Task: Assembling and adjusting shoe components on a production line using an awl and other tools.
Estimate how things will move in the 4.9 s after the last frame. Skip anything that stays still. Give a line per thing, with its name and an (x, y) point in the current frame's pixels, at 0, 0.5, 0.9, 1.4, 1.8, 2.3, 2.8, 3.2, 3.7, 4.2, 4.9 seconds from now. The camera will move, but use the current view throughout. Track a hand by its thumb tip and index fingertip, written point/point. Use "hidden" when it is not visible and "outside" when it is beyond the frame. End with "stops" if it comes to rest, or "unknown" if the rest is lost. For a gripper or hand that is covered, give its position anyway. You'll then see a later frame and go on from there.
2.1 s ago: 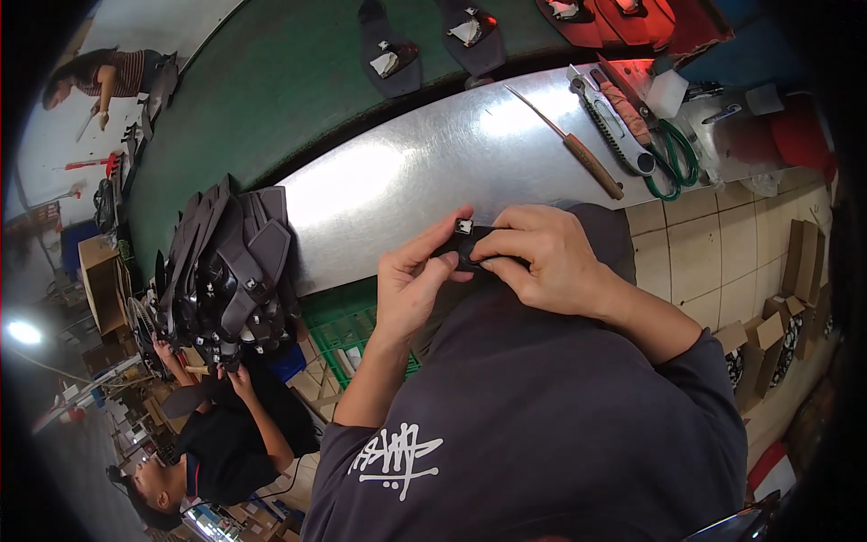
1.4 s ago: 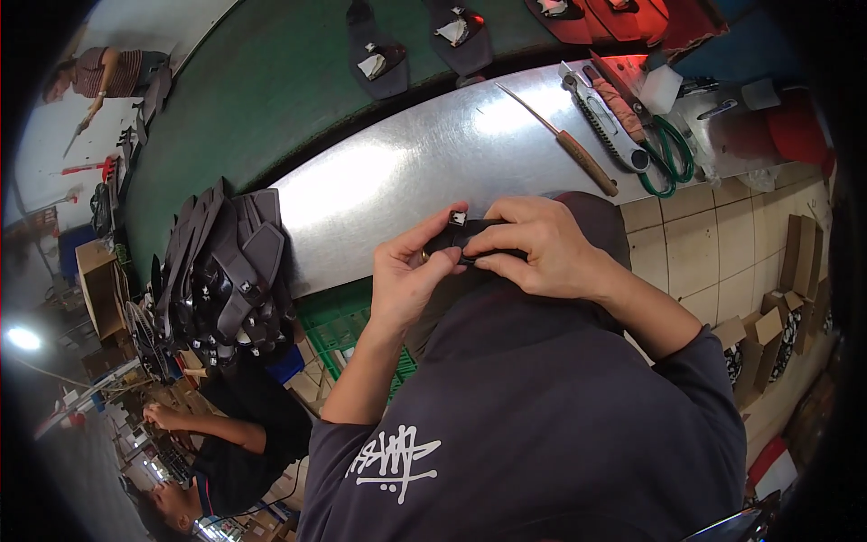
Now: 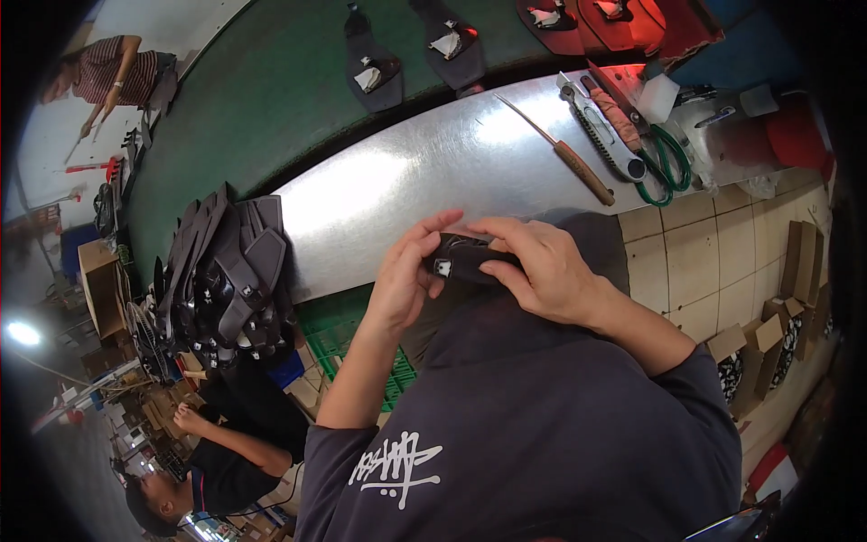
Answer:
black shoe sole with attached heel: (490, 262) (476, 267) (480, 277) (477, 284) (455, 275) (407, 180) (439, 135) (460, 147) (495, 164) (502, 162) (361, 161)
wooden-handled awl: (562, 150) (562, 150) (562, 150) (562, 150) (562, 150) (539, 130) (466, 253) (481, 225) (473, 252) (469, 254) (466, 246)
left hand: (432, 235)/(456, 218) (440, 221)/(463, 245) (460, 260)/(468, 257) (453, 270)/(459, 266) (406, 270)/(414, 258) (373, 242)/(383, 220) (404, 201)/(428, 201) (416, 202)/(431, 210) (363, 217)/(420, 219) (334, 228)/(412, 226) (347, 206)/(410, 199)
right hand: (493, 266)/(485, 236) (479, 269)/(492, 261) (486, 272)/(496, 261) (479, 275)/(482, 270) (460, 235)/(452, 214) (551, 143)/(542, 117) (478, 256)/(456, 204) (487, 232)/(468, 204) (476, 257)/(460, 222) (478, 261)/(468, 248) (473, 254)/(480, 254)

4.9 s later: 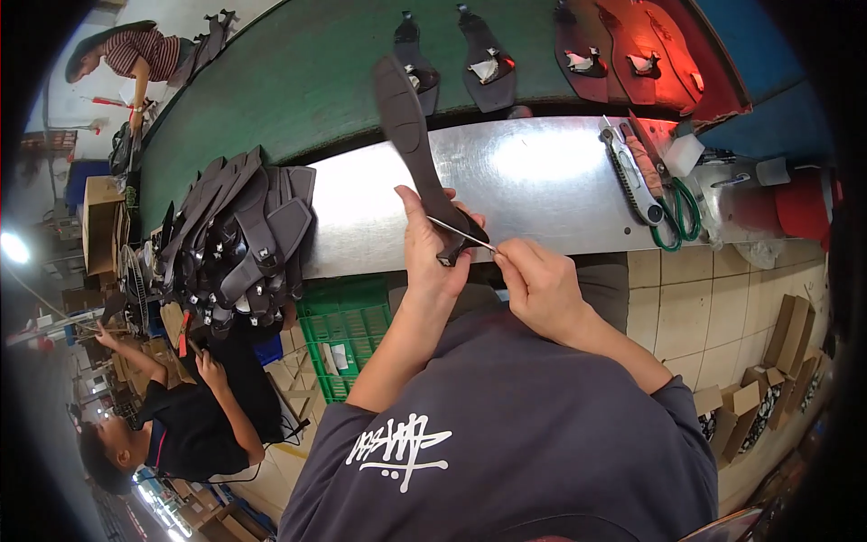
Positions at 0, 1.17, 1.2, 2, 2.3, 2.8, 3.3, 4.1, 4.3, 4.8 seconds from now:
black shoe sole with attached heel: (416, 152) (184, 176) (173, 188) hidden hidden hidden hidden hidden hidden hidden
wooden-handled awl: (496, 251) (551, 206) (553, 202) (578, 166) (582, 163) (576, 151) (598, 176) stops
black shoe sole: (415, 65) (415, 65) (415, 65) (415, 65) (404, 57) (563, 191) (528, 222) (517, 249) (520, 246) (517, 253)
glossy black heel with white patch: (420, 80) (420, 80) (420, 80) (420, 80) (395, 69) (508, 194) (456, 217) (460, 248) (464, 238) (467, 238)
left hand: (394, 190)/(452, 198) (211, 232)/(195, 212) (187, 240)/(169, 219) (407, 85)/(364, 80) (411, 67)/(378, 57) (505, 207)/(499, 184) (439, 216)/(454, 185) (433, 228)/(443, 221) (444, 223)/(456, 204) (458, 244)/(459, 209)
right hand: (502, 260)/(508, 261) (548, 215)/(544, 225) (552, 211)/(548, 221) (585, 179)/(580, 152) (586, 185)/(578, 155) (609, 190)/(577, 128) (519, 258)/(545, 233) (520, 271)/(517, 219) (524, 271)/(519, 222) (522, 273)/(518, 229)

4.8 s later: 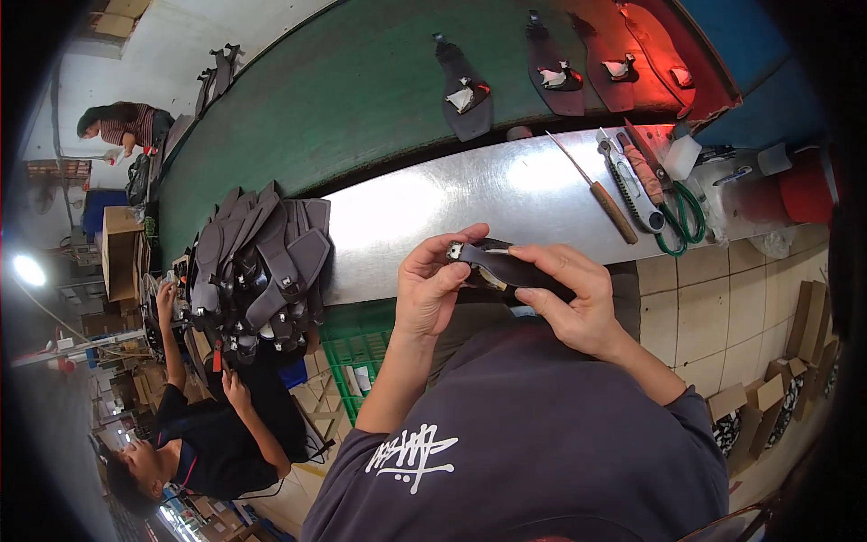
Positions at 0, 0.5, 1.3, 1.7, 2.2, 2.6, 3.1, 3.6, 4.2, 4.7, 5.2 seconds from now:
black shoe sole: (522, 274) (522, 275) (535, 285) (542, 290) (544, 282) (543, 287) (541, 290) (540, 284) (535, 288) (531, 296) (529, 300)
glossy black heel with white patch: (473, 263) (474, 264) (485, 272) (496, 280) (500, 272) (501, 272) (498, 270) (497, 260) (493, 281) (499, 293) (492, 298)
left hand: (464, 270)/(463, 236) (463, 273)/(465, 239) (474, 293)/(475, 256) (469, 297)/(488, 267) (479, 285)/(493, 250) (476, 282)/(495, 249) (487, 282)/(496, 247) (489, 272)/(495, 239) (482, 258)/(499, 244) (494, 271)/(509, 269) (498, 281)/(502, 276)
right hand: (525, 294)/(518, 252) (526, 294)/(518, 255) (524, 299)/(516, 260) (523, 303)/(515, 266) (526, 294)/(520, 258) (526, 294)/(523, 281) (523, 309)/(521, 288) (524, 293)/(529, 280) (526, 293)/(534, 269) (523, 294)/(536, 289) (524, 297)/(530, 283)

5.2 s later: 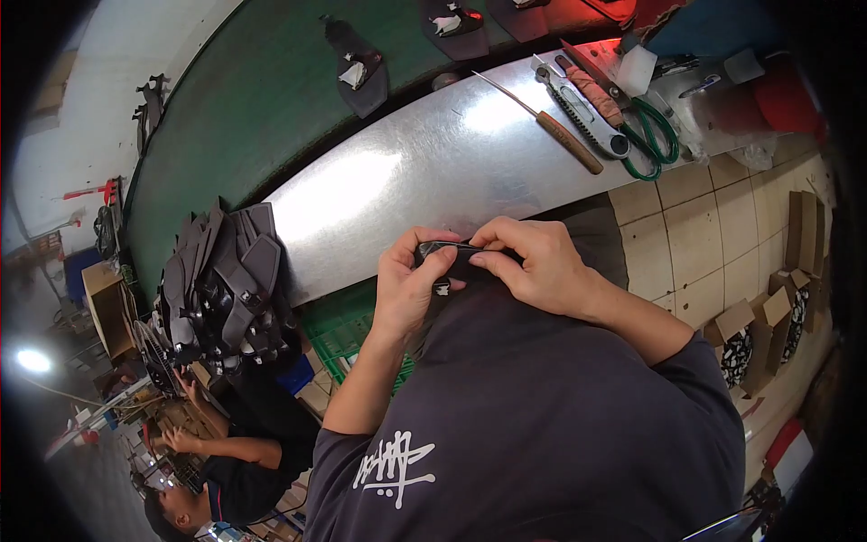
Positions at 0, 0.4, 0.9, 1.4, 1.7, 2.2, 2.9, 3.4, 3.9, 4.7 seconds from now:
wooden-handled awl: (543, 121) (543, 121) (554, 136) (525, 227) (471, 244) (480, 216) (465, 240) (442, 279) (453, 234) (447, 234)
black shoe sole: (481, 266) (466, 271) (383, 166) (436, 144) (456, 140) (458, 162) (478, 159) (425, 110) (350, 153) (325, 167)
glossy black heel with white patch: (442, 270) (405, 274) (337, 245) (402, 239) (421, 236) (421, 243) (396, 240) (407, 241) (415, 238) (403, 240)
left hand: (449, 248)/(454, 240) (415, 254)/(416, 240) (326, 237)/(340, 220) (385, 201)/(411, 205) (405, 195)/(424, 197) (403, 198)/(422, 206) (320, 222)/(399, 218) (337, 195)/(393, 203) (345, 198)/(401, 199) (339, 196)/(382, 212)
right hand: (481, 260)/(484, 243) (441, 262)/(443, 249) (505, 129)/(509, 117) (531, 200)/(511, 165) (476, 253)/(452, 197) (484, 223)/(458, 203) (469, 246)/(452, 240) (453, 276)/(447, 268) (460, 241)/(463, 240) (451, 242)/(460, 240)

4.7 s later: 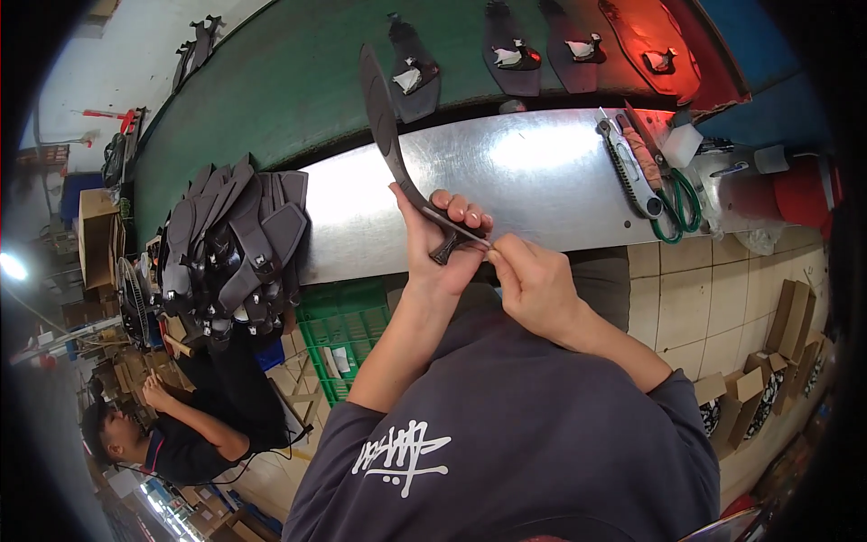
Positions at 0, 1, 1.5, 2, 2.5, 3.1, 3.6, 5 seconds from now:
wooden-handled awl: (490, 247) (472, 271) (527, 229) (510, 250) (549, 215) (511, 255) (502, 228) (573, 172)
black shoe sole: (392, 152) (365, 150) (454, 160) (484, 170) (430, 174) (410, 193) (390, 182) hidden
glossy black heel with white patch: (448, 243) (450, 246) (472, 232) (487, 244) (498, 224) (505, 232) (482, 231) hidden
left hand: (395, 184)/(437, 211) (380, 194)/(433, 221) (424, 179)/(473, 166) (461, 191)/(496, 184) (475, 214)/(476, 179) (486, 243)/(467, 188) (467, 236)/(452, 188) (401, 81)/(374, 73)
right hand: (494, 255)/(502, 255) (475, 281)/(478, 275) (507, 255)/(495, 202) (491, 248)/(481, 223) (545, 230)/(538, 179) (514, 258)/(493, 221) (504, 234)/(479, 220) (577, 177)/(570, 151)

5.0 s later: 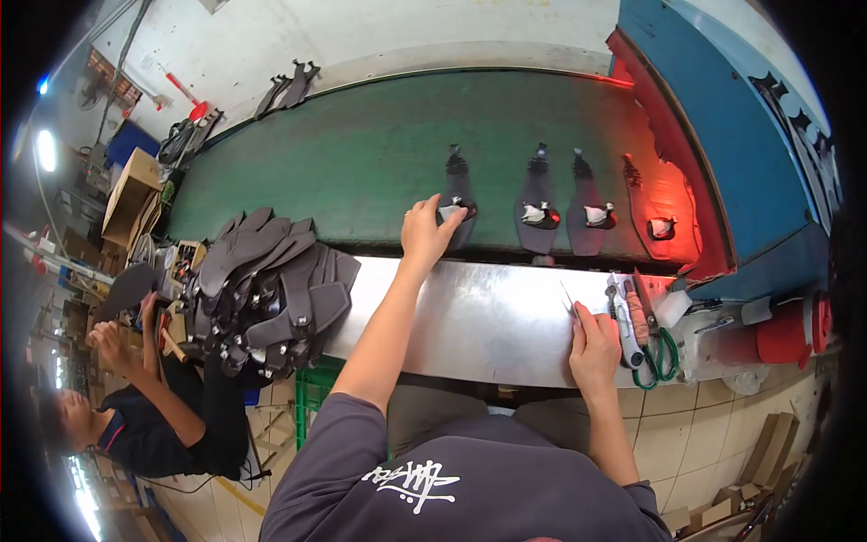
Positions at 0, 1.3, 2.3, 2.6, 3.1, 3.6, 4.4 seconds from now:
wooden-handled awl: (578, 322) (592, 325) (597, 341) stops
black shoe sole: (458, 196) (472, 234) (526, 370) (516, 381) (516, 382) (517, 387) (532, 394)
glossy black heel with white patch: (457, 213) (462, 253) (482, 359) (481, 365) (482, 366) (485, 371) (493, 381)
left hand: (463, 213)/(442, 196) (437, 248)/(444, 235) (470, 362)/(478, 336) (473, 374)/(479, 345) (475, 377)/(481, 349) (475, 383)/(486, 351) (466, 386)/(493, 368)
right hand: (580, 327)/(580, 305) (577, 327)/(578, 317) (519, 398)/(540, 371) (523, 403)/(527, 369) (522, 404)/(524, 373) (526, 403)/(523, 372) (516, 405)/(512, 374)

